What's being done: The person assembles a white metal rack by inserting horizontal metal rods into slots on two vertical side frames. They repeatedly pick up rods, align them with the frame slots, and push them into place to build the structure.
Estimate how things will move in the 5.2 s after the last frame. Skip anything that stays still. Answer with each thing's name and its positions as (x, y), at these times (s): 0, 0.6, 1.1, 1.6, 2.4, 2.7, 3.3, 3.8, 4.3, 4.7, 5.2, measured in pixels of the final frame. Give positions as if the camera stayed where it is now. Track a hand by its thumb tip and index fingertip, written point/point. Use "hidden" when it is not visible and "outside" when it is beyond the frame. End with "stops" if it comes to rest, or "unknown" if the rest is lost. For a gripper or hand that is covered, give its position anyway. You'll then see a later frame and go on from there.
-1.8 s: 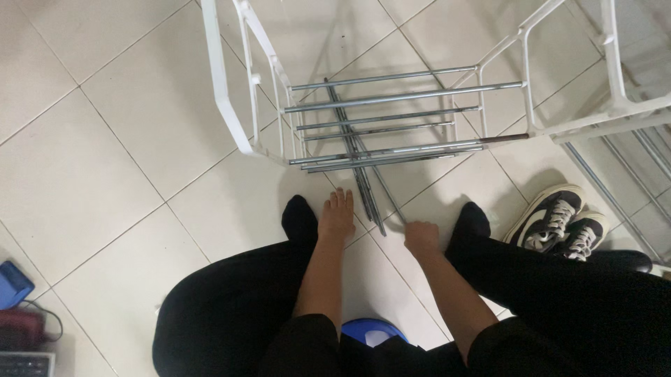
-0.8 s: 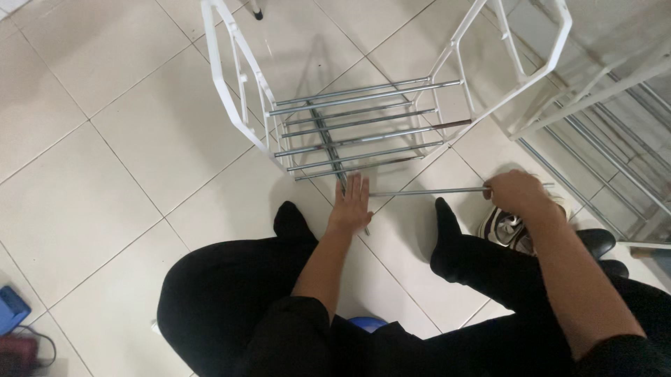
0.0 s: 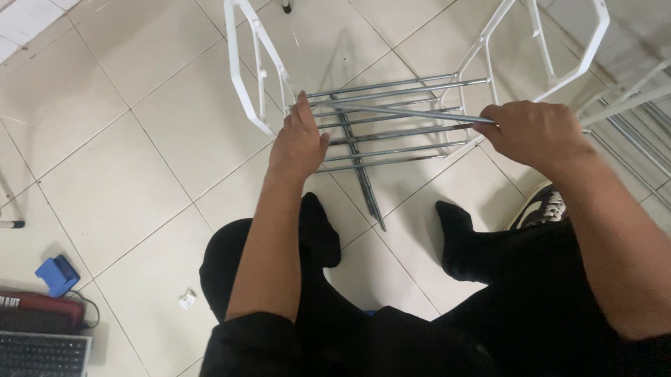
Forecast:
white rack with metal crossbars: (386, 124) (379, 123) (380, 125) (386, 144) (387, 150) (378, 153) (385, 151) (375, 148) (386, 152) (398, 175) (390, 179)
silver metal rod: (435, 115) (402, 98) (417, 98) (416, 120) (417, 137) (408, 131) (423, 109) (404, 113) (396, 123) (389, 145) (395, 144)
left hand: (327, 138)/(298, 96) (335, 130)/(306, 109) (330, 140)/(298, 112) (321, 163)/(283, 132) (298, 137)/(292, 152) (295, 135)/(272, 128) (322, 117)/(310, 115) (315, 132)/(269, 107) (299, 117)/(273, 103) (298, 121)/(275, 103) (290, 121)/(284, 122)
right hand: (474, 127)/(486, 121) (432, 112)/(436, 95) (450, 119)/(458, 118) (447, 140)/(458, 148) (443, 151)/(452, 155) (433, 145)/(439, 143) (436, 108)/(449, 104) (422, 125)/(447, 123) (410, 134)/(412, 119) (344, 140)/(348, 128) (334, 130)/(347, 132)

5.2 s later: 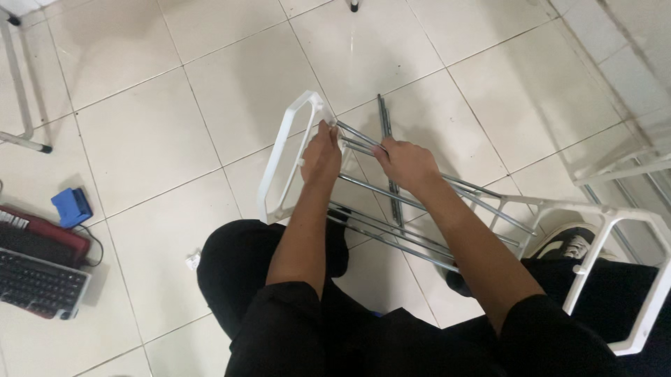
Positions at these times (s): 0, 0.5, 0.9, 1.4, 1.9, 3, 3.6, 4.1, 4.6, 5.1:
silver metal rod: (433, 176) (438, 178) (439, 175) (438, 171) (438, 172) (435, 173) (433, 177) (426, 177) (425, 173) (419, 174)
right hand: (377, 149)/(388, 153) (373, 149)/(387, 154) (373, 149)/(386, 155) (374, 150)/(386, 151) (373, 149)/(379, 148) (390, 159)/(400, 156) (386, 150)/(390, 166) (398, 172)/(408, 169) (394, 159)/(405, 176) (367, 152)/(378, 159)

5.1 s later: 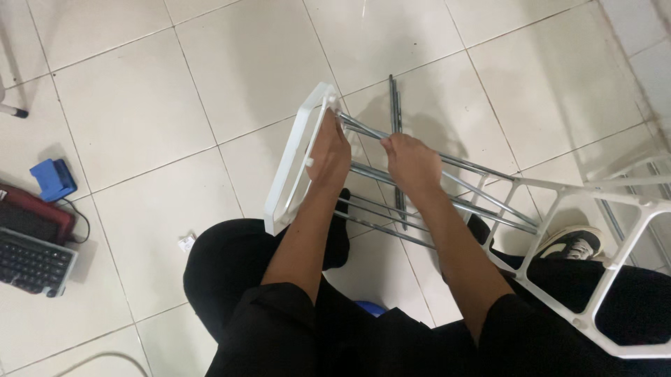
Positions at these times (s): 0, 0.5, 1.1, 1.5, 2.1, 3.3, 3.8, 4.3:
silver metal rod: (436, 170) (431, 173) (441, 168) (446, 159) (442, 161) (447, 160) (448, 166) (455, 155)
right hand: (381, 142)/(391, 149) (387, 139)/(390, 157) (397, 147)/(402, 145) (397, 136)/(403, 138) (394, 134)/(399, 146) (400, 143)/(410, 145) (400, 137)/(409, 157) (401, 138)/(414, 141)

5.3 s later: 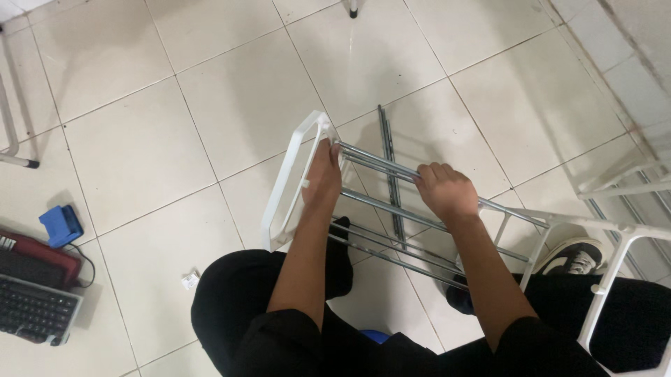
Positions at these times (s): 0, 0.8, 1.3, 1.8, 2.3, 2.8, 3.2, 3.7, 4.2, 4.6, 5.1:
white rack with metal crossbars: (421, 220) (421, 218) (398, 204) (393, 206) (393, 209) (392, 214) stops
silver metal rod: (441, 184) (442, 176) (415, 159) (407, 162) (406, 167) (400, 172) stops
left hand: (337, 145)/(332, 146) (329, 151)/(326, 152) (301, 150)/(295, 142) (341, 188)/(326, 158) (442, 175)/(453, 151) (506, 193)/(495, 187) (511, 191)/(487, 186) (508, 185)/(511, 181) (511, 183)/(506, 181) (505, 181)/(504, 180) (507, 189)/(501, 184)
right hand: (414, 177)/(426, 177) (408, 172)/(421, 171) (475, 173)/(485, 168) (494, 181)/(516, 178) (506, 191)/(518, 190) (524, 185)/(519, 183) stops

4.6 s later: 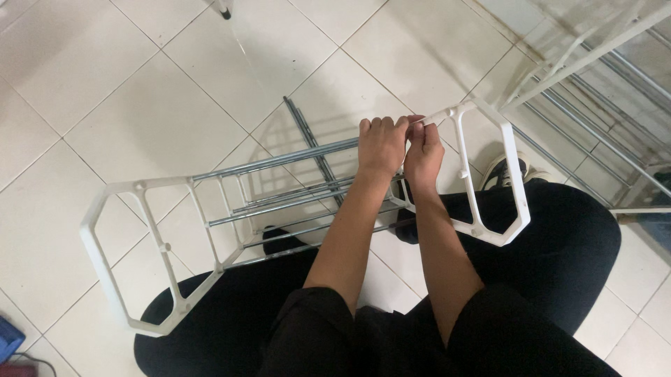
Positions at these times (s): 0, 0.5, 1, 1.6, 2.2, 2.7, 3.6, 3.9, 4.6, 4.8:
left hand: (401, 130)/(401, 129) (406, 136)/(400, 134) (323, 173)/(320, 161) (220, 178)/(183, 184) (237, 172)/(194, 193) (232, 169)/(189, 191) (234, 172)/(191, 190) (234, 171)/(181, 190) (245, 176)/(184, 191) (245, 175)/(185, 191)
right hand: (419, 125)/(410, 123) (418, 128)/(410, 127) (398, 127)/(415, 126) (389, 136)/(416, 134) (393, 126)/(412, 126) (389, 127)/(401, 130) (376, 140)/(431, 126) (372, 143)/(404, 126) (358, 148)/(399, 139) (358, 145)/(398, 139)

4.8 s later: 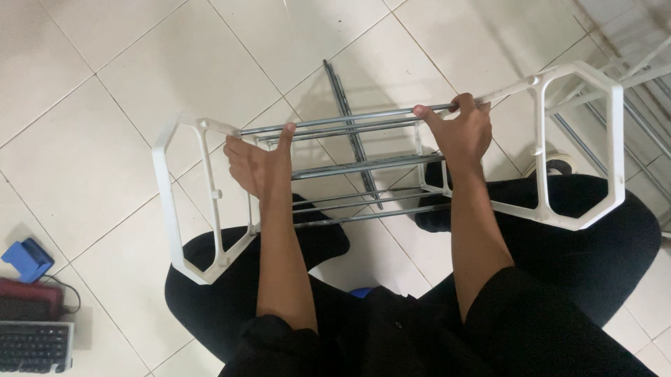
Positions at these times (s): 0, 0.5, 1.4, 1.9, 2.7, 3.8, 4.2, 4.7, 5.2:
white rack with metal crossbars: (356, 168) (359, 165) (357, 164) (359, 163) (364, 150) (362, 121) (359, 100) (350, 87) (349, 80)
silver metal rod: (349, 118) (353, 114) (354, 114) (356, 113) (361, 100) (362, 72) (352, 45) (340, 27) (310, 20)
left hand: (294, 129)/(232, 139) (302, 123)/(242, 131) (300, 120)/(238, 128) (297, 121)/(231, 128) (296, 128)/(247, 119) (333, 143)/(313, 125) (351, 150)/(338, 126) (343, 128)/(326, 109) (344, 133)/(324, 106)
right hand: (413, 113)/(454, 110) (418, 110)/(458, 105) (427, 117)/(467, 98) (475, 112)/(486, 100) (462, 98)/(480, 88) (397, 166)/(398, 111) (390, 143)/(388, 84) (380, 123)/(396, 97) (377, 114)/(395, 91)

